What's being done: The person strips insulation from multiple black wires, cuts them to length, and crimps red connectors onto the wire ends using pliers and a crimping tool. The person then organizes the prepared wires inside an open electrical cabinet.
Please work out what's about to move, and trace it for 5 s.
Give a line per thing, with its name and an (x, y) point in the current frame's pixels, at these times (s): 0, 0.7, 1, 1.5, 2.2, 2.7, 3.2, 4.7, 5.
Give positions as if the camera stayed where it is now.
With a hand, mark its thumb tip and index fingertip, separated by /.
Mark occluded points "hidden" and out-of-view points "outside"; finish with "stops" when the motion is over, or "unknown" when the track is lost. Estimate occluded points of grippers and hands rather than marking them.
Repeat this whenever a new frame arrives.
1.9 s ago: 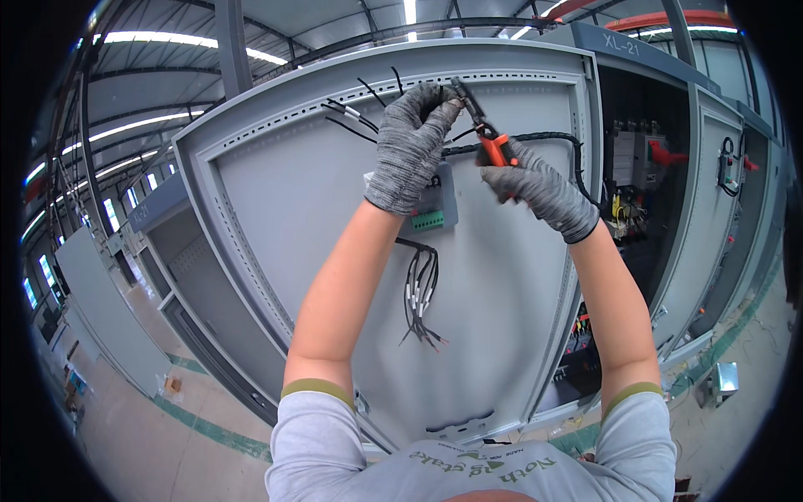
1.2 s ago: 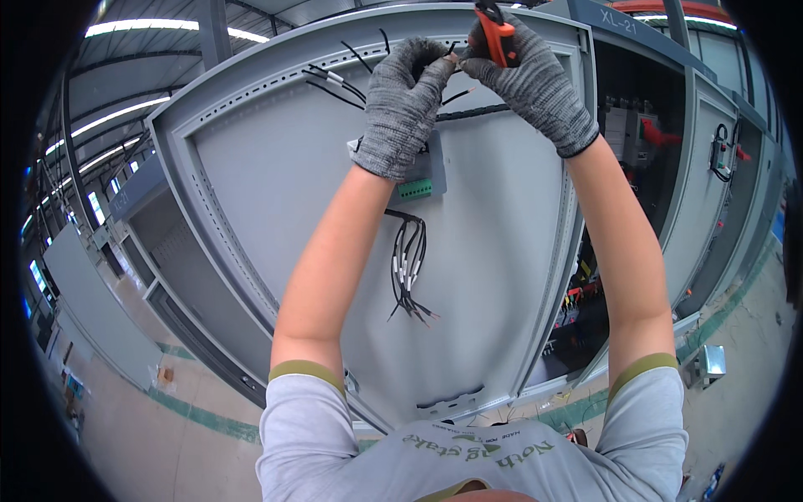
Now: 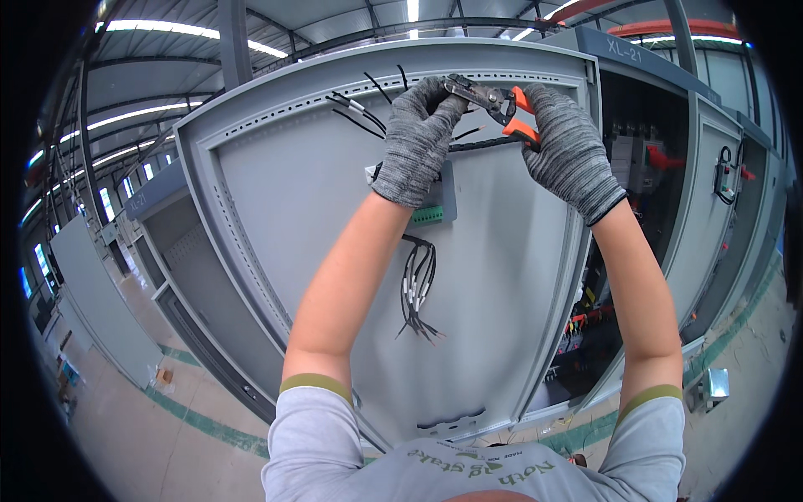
orange-handled wire stripper: (499, 105) (547, 72) (553, 95) (551, 103) (542, 88) (498, 126) (496, 128) (494, 139) (491, 138)
bundle of black wires with white labels: (417, 103) (415, 105) (416, 123) (414, 123) (424, 124) (413, 121) (417, 118) (389, 133) (406, 126)
left hand: (463, 98)/(464, 88) (458, 99)/(461, 90) (411, 96)/(410, 82) (453, 118)/(457, 109) (465, 124)/(467, 117) (445, 116)/(448, 115) (448, 117)/(451, 107) (399, 117)/(404, 112) (429, 131)/(435, 119)
right hand: (528, 135)/(530, 93) (538, 112)/(520, 103) (540, 137)/(553, 86) (511, 147)/(520, 107) (497, 131)/(509, 102) (527, 164)/(528, 111) (520, 161)/(522, 108) (512, 177)/(521, 120) (509, 174)/(522, 124)

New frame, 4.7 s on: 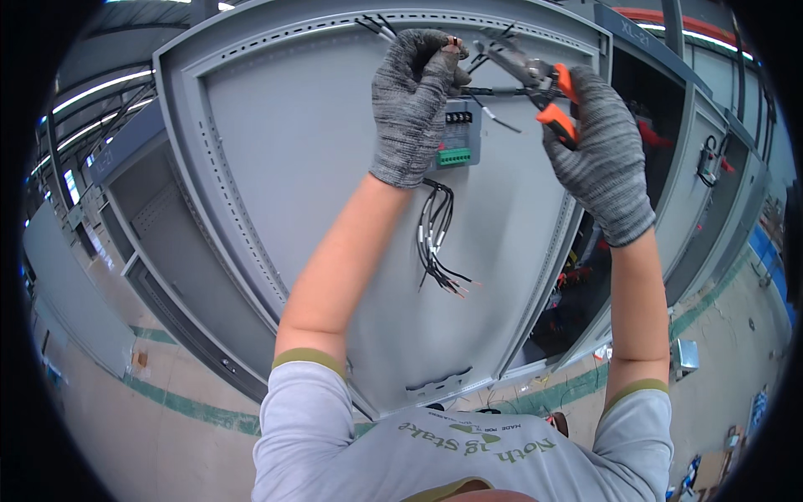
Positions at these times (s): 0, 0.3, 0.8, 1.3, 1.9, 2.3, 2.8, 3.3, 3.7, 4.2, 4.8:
orange-handled wire stripper: (542, 85) (530, 86) (531, 87) (532, 92) (617, 89) (525, 107) (516, 94) (517, 99) (520, 95) (614, 82) (511, 187)
bundle of black wires with white labels: (439, 60) (455, 57) (455, 56) (453, 55) (430, 64) (432, 64) (448, 63) (449, 61) (450, 60) (432, 70) (420, 74)
left hand: (453, 45)/(457, 42) (480, 65)/(486, 55) (486, 65)/(491, 59) (491, 64)/(495, 61) (404, 43)/(405, 33) (424, 58)/(429, 47) (467, 74)/(473, 70) (471, 73)/(477, 71) (471, 72)/(478, 66) (394, 51)/(403, 36) (404, 65)/(400, 55)
right hand: (554, 124)/(573, 73) (544, 123)/(563, 78) (546, 124)/(564, 77) (547, 125)/(560, 86) (589, 130)/(590, 89) (545, 148)/(560, 83) (535, 131)/(550, 80) (533, 136)/(546, 82) (536, 134)/(547, 83) (594, 128)/(576, 92) (505, 227)/(531, 165)

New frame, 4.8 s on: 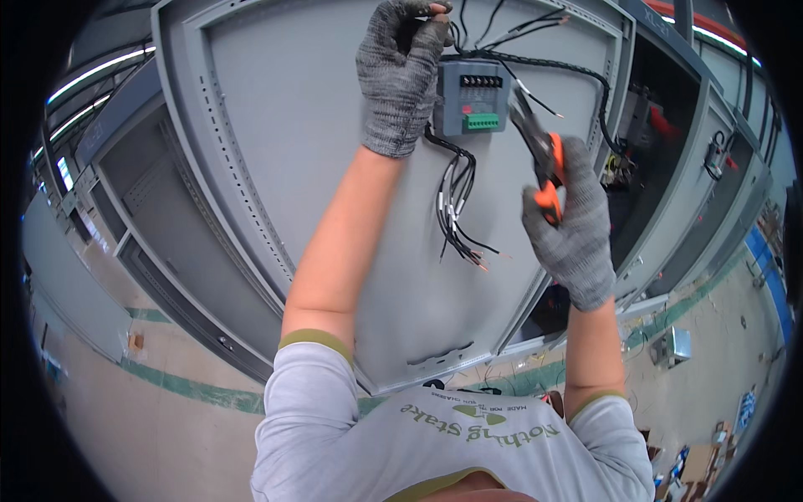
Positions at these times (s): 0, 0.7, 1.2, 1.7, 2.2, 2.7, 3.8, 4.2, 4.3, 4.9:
orange-handled wire stripper: (543, 157) (578, 126) (558, 86) (559, 87) (560, 80) (560, 81) (562, 65) (562, 66) (560, 64) (656, 117)
bundle of black wires with white labels: (458, 30) (517, 55) (516, 37) (517, 37) (517, 33) (518, 34) (512, 34) (511, 30) (509, 29) (496, 30)
left hand: (439, 21)/(436, 11) (522, 69)/(528, 61) (520, 62)/(524, 52) (524, 61)/(525, 55) (529, 56)/(529, 51) (525, 47)/(527, 45) (526, 48)/(531, 37) (527, 46)/(534, 39) (526, 45)/(531, 38) (466, 17)/outside
right hand: (534, 197)/(565, 136) (575, 157)/(604, 116) (566, 126)/(587, 83) (569, 129)/(586, 85) (576, 120)/(590, 79) (563, 136)/(551, 113) (582, 104)/(598, 57) (582, 102)/(596, 58) (581, 103)/(594, 60) (635, 157)/(619, 110)

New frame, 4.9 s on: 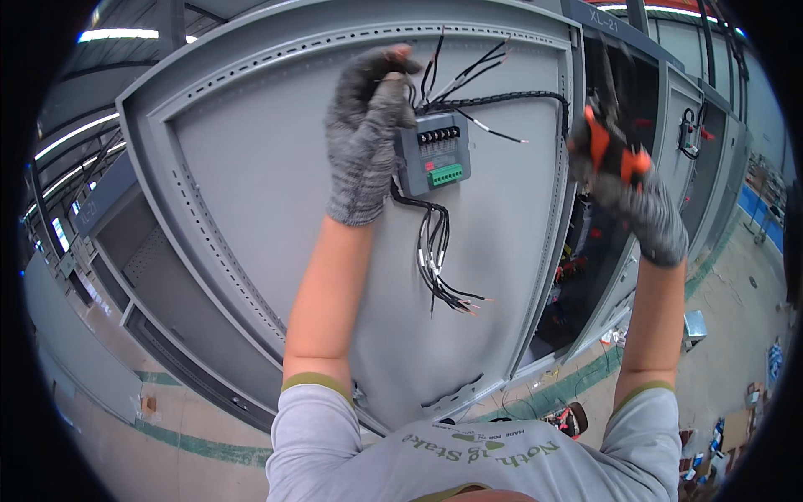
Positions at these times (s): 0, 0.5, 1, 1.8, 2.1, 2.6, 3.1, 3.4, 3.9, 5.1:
orange-handled wire stripper: (612, 136) (553, 432) (589, 487) (548, 442) hidden hidden hidden hidden hidden hidden
cardboard compartment box of terminals: hidden (653, 459) (653, 459) (653, 459) (653, 459) (653, 459) (658, 466) (651, 460) (617, 462) (615, 460)
left hand: (405, 79)/(404, 51) (352, 351)/(330, 332) (540, 460)/(544, 452) (492, 494)/(488, 481) (493, 491)/(489, 479) (504, 482)/(503, 471) (510, 478)/(508, 467) (510, 477)/(508, 467) (508, 478)/(506, 470) (500, 490)/(497, 483)
right hand: (594, 185)/(574, 137) (555, 446)/(563, 433) (582, 493)/(589, 493) (537, 447)/(550, 440) (544, 446)/(553, 443) (638, 433)/(649, 430) (643, 434)/(655, 431) (632, 435)/(644, 433) (581, 464)/(586, 460) (564, 444)/(565, 445)

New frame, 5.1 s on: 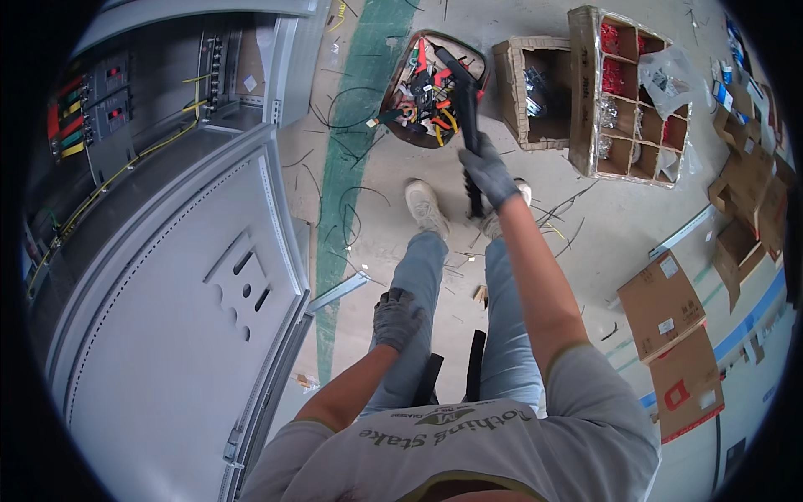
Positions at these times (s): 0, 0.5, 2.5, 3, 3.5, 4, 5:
black electric screwdriver: (467, 110) (441, 63) (458, 66) (458, 66) (458, 66) (458, 66) hidden
red-handled crimping tool: hidden hidden (530, 98) (541, 91) (537, 79) (520, 68) (498, 62)
right hand: (462, 150)/(472, 136) (413, 94)/(439, 86) (524, 138)/(525, 135) (504, 99)/(514, 100) (497, 93)/(507, 97) (471, 77)/(497, 82) unknown

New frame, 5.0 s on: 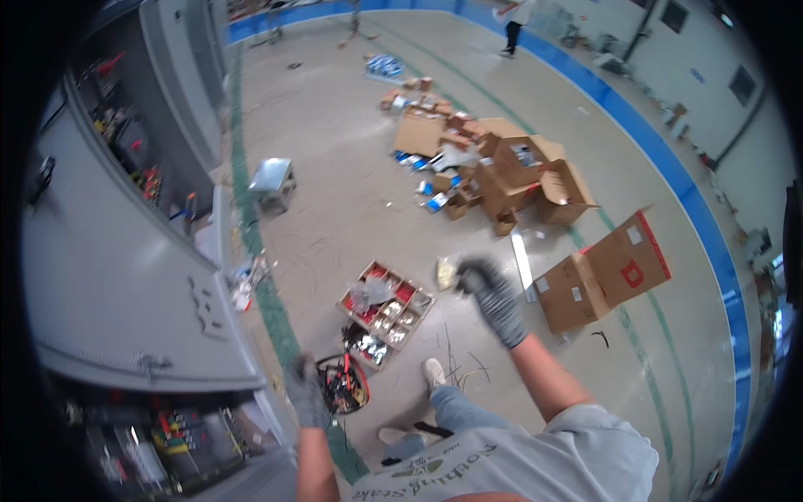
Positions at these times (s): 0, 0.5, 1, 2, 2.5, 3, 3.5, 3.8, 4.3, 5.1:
red-handled crimping tool: (350, 358) (350, 358) (350, 358) (350, 358) (350, 358) (350, 358) (350, 358) (350, 358) (350, 358) (364, 343)
handful of small red connectors: hidden hidden hidden hidden hidden hidden hidden (376, 324) (354, 342) (331, 375)

